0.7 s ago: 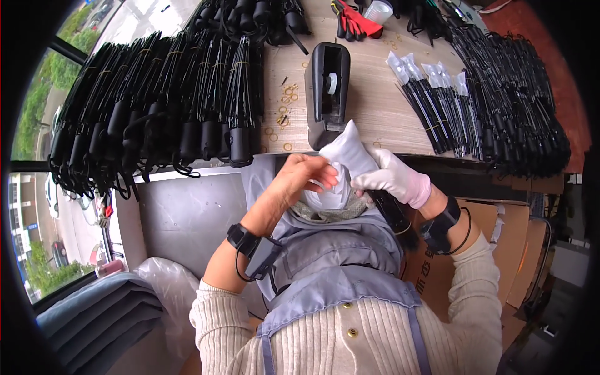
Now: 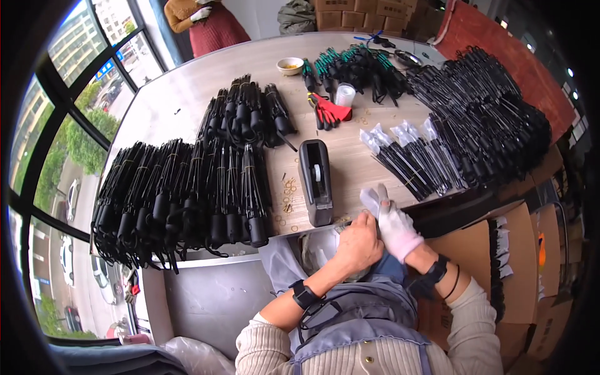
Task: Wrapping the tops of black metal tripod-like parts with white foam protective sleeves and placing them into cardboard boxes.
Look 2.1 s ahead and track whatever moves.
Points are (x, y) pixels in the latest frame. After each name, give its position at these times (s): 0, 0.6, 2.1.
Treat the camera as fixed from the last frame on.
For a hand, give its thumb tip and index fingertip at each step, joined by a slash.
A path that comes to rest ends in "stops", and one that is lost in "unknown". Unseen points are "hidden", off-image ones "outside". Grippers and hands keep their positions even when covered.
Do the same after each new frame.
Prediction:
black rod bundle with white foam sleeve: (382, 220) (370, 178) (367, 172)
black rod bundle with white foam sleeve: (397, 164) (397, 164) (384, 170)
black rod bundle with white foam sleeve: (423, 159) (416, 158) (402, 167)
left hand: (373, 236)/(368, 221) (380, 178)/(378, 176) (377, 162)/(372, 162)
right hand: (377, 216)/(382, 188) (426, 154)/(434, 153) (406, 159)/(396, 157)

